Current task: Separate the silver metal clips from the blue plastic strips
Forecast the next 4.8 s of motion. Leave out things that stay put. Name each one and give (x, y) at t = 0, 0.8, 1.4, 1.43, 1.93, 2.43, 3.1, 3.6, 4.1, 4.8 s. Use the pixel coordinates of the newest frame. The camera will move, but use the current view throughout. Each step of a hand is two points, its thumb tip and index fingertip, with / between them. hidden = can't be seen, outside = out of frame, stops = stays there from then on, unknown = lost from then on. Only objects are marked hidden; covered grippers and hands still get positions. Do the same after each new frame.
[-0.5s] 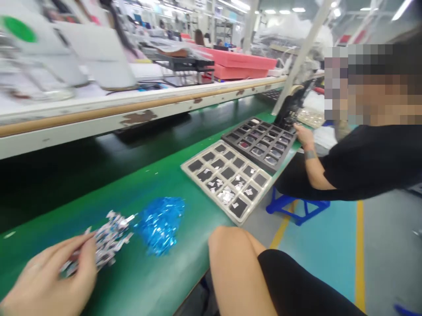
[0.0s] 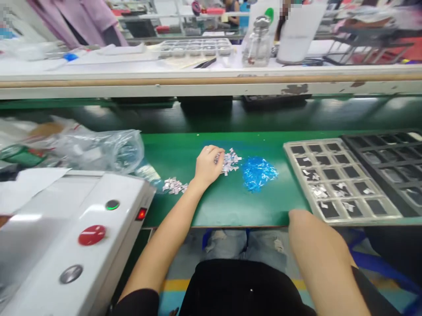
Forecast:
small silver metal clip: hidden hidden (234, 161) (235, 160) (235, 161) (234, 161) (230, 154) (305, 159) hidden hidden
left hand: (222, 152)/(226, 154) (213, 149)/(216, 149) (239, 162)/(233, 160) (240, 162)/(233, 160) (241, 164)/(232, 162) (239, 161)/(230, 161) (235, 156)/(225, 155) (306, 161)/(306, 161) (304, 159)/(308, 159) (234, 161)/(235, 160)

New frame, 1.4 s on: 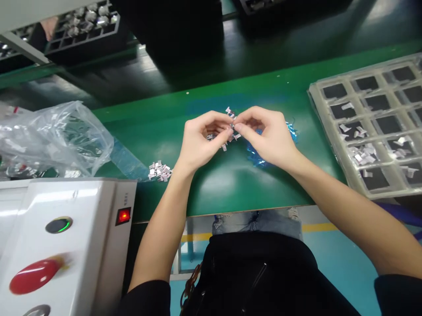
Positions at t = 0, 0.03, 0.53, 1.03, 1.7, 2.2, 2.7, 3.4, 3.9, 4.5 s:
small silver metal clip: (233, 127) (233, 126) (234, 128) (232, 128) (224, 117) (381, 103) hidden hidden hidden hidden
left hand: (240, 129)/(231, 125) (241, 128)/(231, 125) (244, 132)/(229, 129) (240, 127)/(226, 128) (232, 118)/(218, 120) (381, 107)/(383, 108) (364, 105)/(371, 105) (234, 127)/(235, 124) (238, 129)/(236, 129) (252, 117)/(237, 118)
right hand: (232, 123)/(232, 126) (231, 123)/(232, 126) (233, 123)/(235, 124) (236, 125)/(235, 129) (257, 125)/(247, 127) unknown

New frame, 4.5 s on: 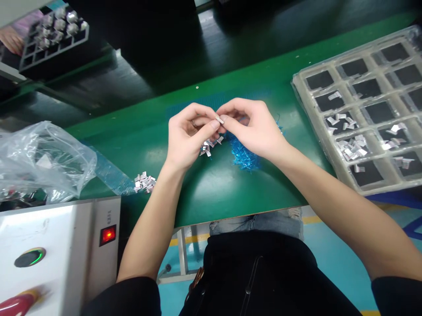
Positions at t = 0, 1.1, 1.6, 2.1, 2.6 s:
small silver metal clip: (220, 120) (223, 121) (221, 120) (224, 125) (224, 129)
left hand: (224, 121)/(214, 121) (233, 125)/(218, 124) (228, 123)/(217, 124) (218, 132)/(223, 131) (220, 134)/(223, 133)
right hand: (213, 115)/(213, 121) (225, 116)/(224, 117) (225, 116)/(221, 116) (228, 130)/(217, 126) (229, 132)/(221, 133)

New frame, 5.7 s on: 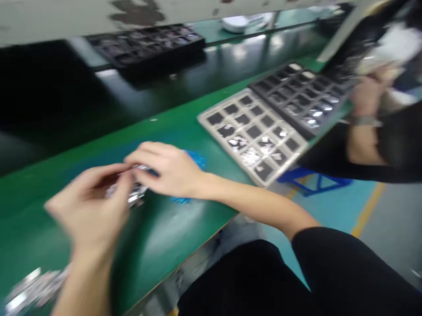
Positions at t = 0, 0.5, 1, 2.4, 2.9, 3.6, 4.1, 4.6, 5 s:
small silver metal clip: (134, 167) (111, 165) (102, 168) (101, 162) (111, 164) (119, 168) (120, 169) (118, 169) (113, 169)
left hand: (132, 174)/(129, 167) (116, 167)/(115, 163) (106, 169)/(104, 166) (109, 169)/(100, 160) (117, 163)/(112, 163) (123, 167)/(127, 173) (125, 173)/(131, 175) (121, 175)/(130, 174) (115, 172)/(122, 173)
right hand: (133, 165)/(123, 170) (122, 168)/(104, 174) (122, 174)/(74, 178) (123, 171)/(90, 174) (87, 177)/(121, 163) (124, 165)/(122, 167) (124, 169)/(126, 175) (125, 168)/(125, 175) (120, 171)/(125, 174)

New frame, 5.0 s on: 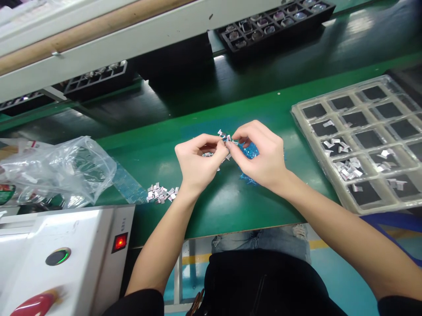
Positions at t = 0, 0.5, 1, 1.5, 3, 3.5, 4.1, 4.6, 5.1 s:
small silver metal clip: (225, 140) (225, 142) (220, 142) (229, 143) (232, 141) (231, 141) (233, 144) stops
left hand: (224, 142)/(227, 145) (222, 143)/(226, 144) (222, 138)/(222, 143) (226, 143)/(227, 147) (239, 144)/(227, 139) (240, 144)/(228, 140) (234, 147)/(233, 145) stops
right hand: (229, 143)/(231, 146) (232, 145)/(234, 151) (245, 141)/(249, 147) (234, 144)/(226, 143) (237, 138)/(231, 135) (235, 141)/(233, 143) (237, 146)/(232, 149) (238, 149)/(234, 150) (237, 147)/(231, 146)

